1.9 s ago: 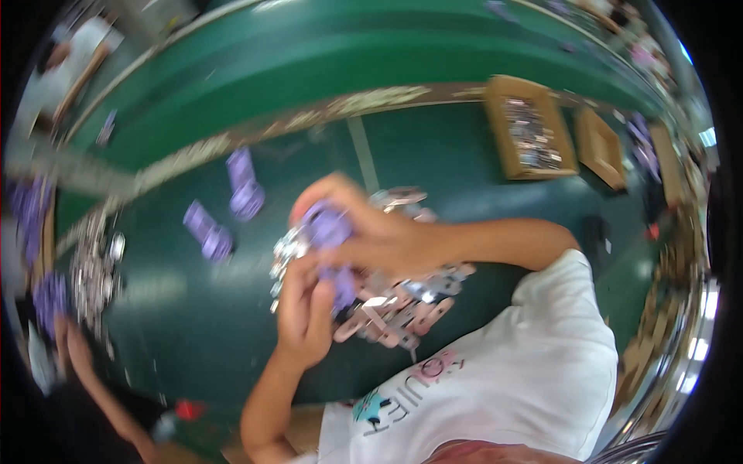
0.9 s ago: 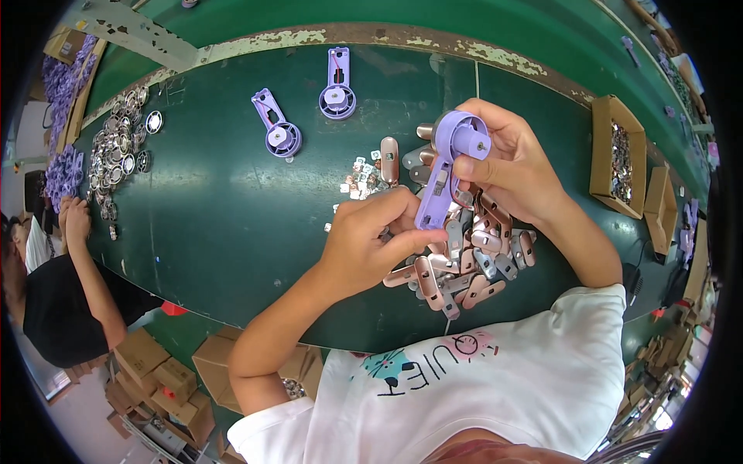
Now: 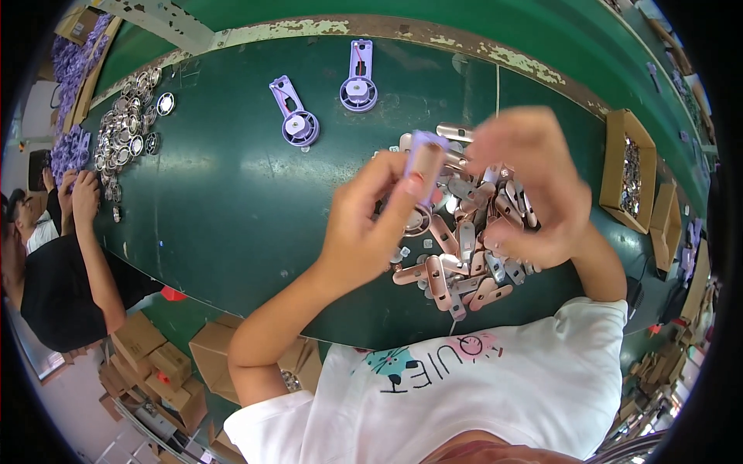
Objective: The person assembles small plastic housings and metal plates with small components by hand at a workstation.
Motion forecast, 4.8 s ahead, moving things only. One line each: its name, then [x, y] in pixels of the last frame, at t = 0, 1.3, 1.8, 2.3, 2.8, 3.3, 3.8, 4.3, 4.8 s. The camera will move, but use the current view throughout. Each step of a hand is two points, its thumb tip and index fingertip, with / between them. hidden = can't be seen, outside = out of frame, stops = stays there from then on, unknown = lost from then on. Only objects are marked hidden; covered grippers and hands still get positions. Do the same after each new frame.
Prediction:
purple plastic fan housing: [423, 176] [434, 193] [429, 183] [413, 186] hidden hidden hidden hidden hidden
rose-gold oval plate: [426, 168] [444, 193] [436, 185] [419, 165] hidden hidden hidden hidden hidden
rose-gold oval plate: [407, 144] [407, 144] [407, 144] [407, 144] [407, 144] [409, 147] [390, 135] [429, 164] [429, 179]
left hand: [420, 182]/[428, 183] [436, 204]/[427, 197] [435, 193]/[420, 190] [406, 168]/[428, 167] [455, 197]/[459, 184] [392, 189]/[387, 172] [383, 151]/[384, 146] [419, 181]/[423, 169] [425, 188]/[426, 182]
right hand: [488, 224]/[477, 145] [465, 191]/[445, 164] [453, 176]/[442, 163] [448, 200]/[437, 137] outside [443, 133]/[440, 123] [425, 198]/[418, 183] [444, 184]/[436, 168] [442, 198]/[446, 188]

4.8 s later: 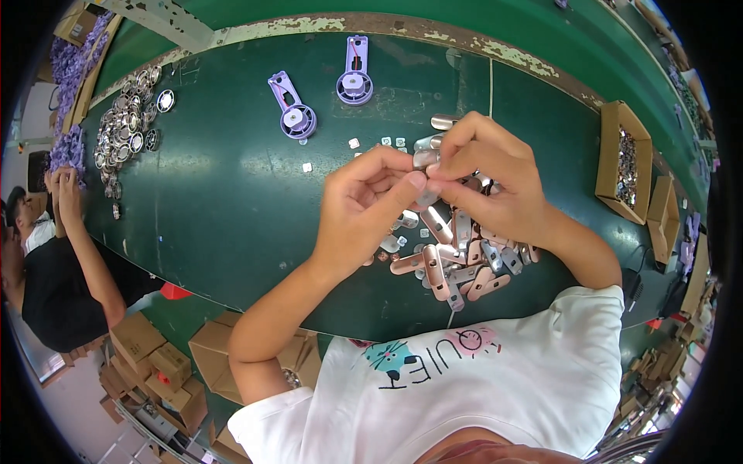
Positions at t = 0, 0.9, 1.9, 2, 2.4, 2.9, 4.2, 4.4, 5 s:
purple plastic fan housing: [355, 72] [458, 156] [431, 154] [441, 157] [437, 155] [447, 149] [419, 177] [416, 178] [442, 67]
left hand: [420, 178]/[421, 173] [415, 172]/[430, 167] [423, 182]/[425, 169] [423, 184]/[423, 170] [421, 179]/[416, 172] [439, 222]/[406, 201] [430, 193]/[411, 178] [430, 192]/[409, 182] [352, 129]/[394, 112]
right hand: [437, 189]/[441, 178] [429, 131]/[443, 110] [429, 152]/[414, 116] [438, 165]/[423, 134] [438, 163]/[420, 140] [454, 154]/[435, 124] [452, 167]/[433, 139] [448, 166]/[438, 147] [429, 88]/[426, 66]

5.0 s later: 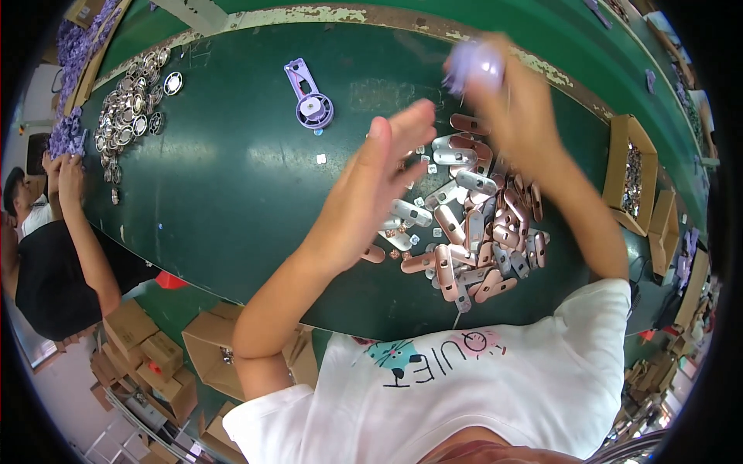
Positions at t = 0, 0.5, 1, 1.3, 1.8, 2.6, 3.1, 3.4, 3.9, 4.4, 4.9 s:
purple plastic fan housing: [309, 96] [309, 96] [309, 96] [309, 96] [309, 96] [309, 96] [458, 65] [497, 163] [479, 174] [478, 174] [472, 156]
rose-gold oval plate: [398, 152] [398, 153] [374, 113] [355, 82] [401, 120] [438, 171] [465, 201] [463, 192] [461, 202] hidden hidden
left hand: [384, 119]/[423, 107] [419, 217]/[417, 203] [401, 173]/[402, 169] [340, 95]/[337, 101] [393, 127]/[394, 113] [435, 175]/[424, 175] [455, 195]/[458, 196] [449, 191]/[455, 184] [455, 193]/[463, 189] [463, 201]/[464, 193] [448, 188]/[450, 172]
right hand: [458, 87]/[456, 65] outside [428, 166]/[420, 154] [390, 141]/[390, 131] [451, 102]/[447, 87] [435, 102]/[384, 86] [416, 54]/[435, 31] [474, 119]/[482, 121] [450, 148]/[471, 127] [450, 151]/[471, 127] [472, 174]/[470, 138]

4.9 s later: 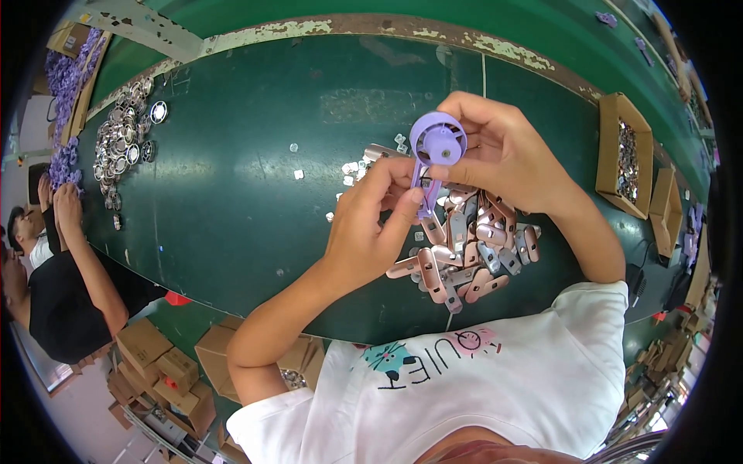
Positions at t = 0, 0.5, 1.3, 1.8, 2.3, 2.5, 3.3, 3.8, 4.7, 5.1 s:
purple plastic fan housing: [433, 160] [443, 145] [458, 190] [405, 183] [406, 182] [410, 180] outside hidden hidden hidden
rose-gold oval plate: hidden hidden [449, 147] [424, 174] [418, 184] [416, 185] hidden hidden hidden hidden
rose-gold oval plate: [382, 152] [382, 152] [382, 152] [382, 152] [382, 152] [382, 152] [389, 164] [380, 144] [401, 149] [405, 160]
left hand: [418, 193]/[419, 176] [434, 216]/[412, 181] [384, 167]/[387, 154] [423, 197]/[415, 179] [416, 201]/[412, 183] [418, 195]/[411, 185] [373, 168]/[379, 136] [368, 156]/[372, 139] [397, 163]/[401, 153] [397, 165]/[406, 157]
right hand: [435, 177]/[430, 140] [447, 156]/[446, 115] [473, 197]/[480, 194] [420, 184]/[396, 151] [429, 178]/[418, 152] [429, 164]/[422, 154] outside [417, 129]/[416, 116] [421, 166]/[412, 154] [422, 164]/[417, 159]

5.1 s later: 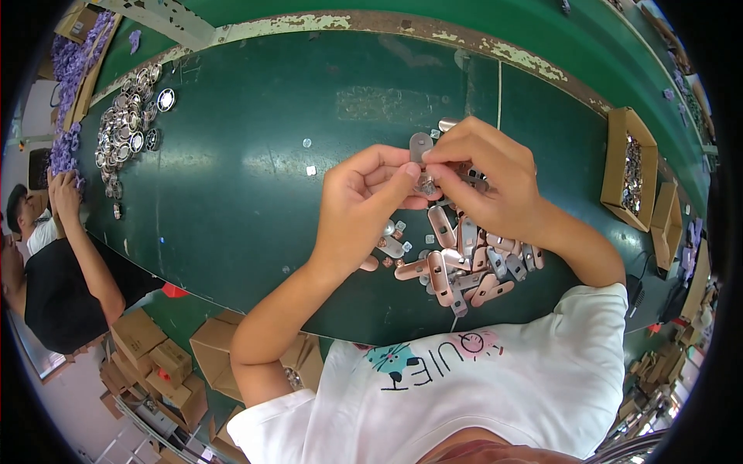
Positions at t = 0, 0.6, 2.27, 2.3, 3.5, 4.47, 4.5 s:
purple plastic fan housing: hidden hidden [466, 54] [470, 89] [432, 161] [448, 151] [449, 147]
rose-gold oval plate: [423, 161] [425, 169] [434, 192] [436, 192] [425, 180] hidden hidden
left hand: [415, 166]/[423, 158] [410, 173]/[413, 154] [420, 179]/[427, 171] [421, 179]/[429, 169] [419, 182]/[402, 155] [422, 179]/[416, 162] [428, 186]/[423, 172]
right hand: [439, 166]/[435, 161] [443, 163]/[448, 150] [446, 28]/[444, 5] [453, 78]/[445, 34] [439, 171]/[423, 111] [454, 145]/[434, 114] [458, 141]/[437, 110]

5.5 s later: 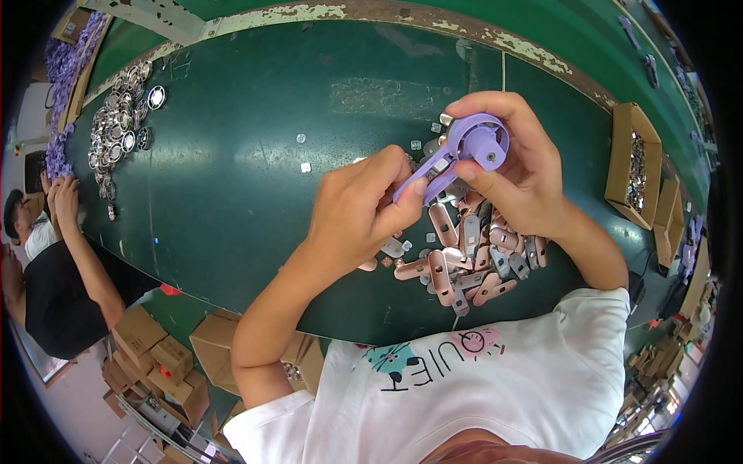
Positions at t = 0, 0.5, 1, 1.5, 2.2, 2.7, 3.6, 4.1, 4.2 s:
purple plastic fan housing: [455, 157] [465, 156] [481, 191] [400, 156] [429, 178] [429, 177] outside hidden hidden
rose-gold oval plate: hidden hidden [467, 166] [401, 159] [434, 172] [434, 172] hidden hidden hidden
left hand: [421, 184]/[394, 191] [434, 215]/[406, 207] [414, 161]/[415, 145] [400, 160]/[409, 149] [424, 184]/[426, 164] [426, 183]/[423, 166] [442, 196]/[424, 186] [427, 201]/[440, 175] [422, 177]/[428, 152]
right hand: [456, 173]/[450, 111] [475, 151]/[470, 95] [499, 209]/[491, 168] [420, 217]/[403, 205] [443, 171]/[423, 144] [439, 168]/[426, 143] outside [438, 88]/[429, 74] [447, 129]/[440, 119]

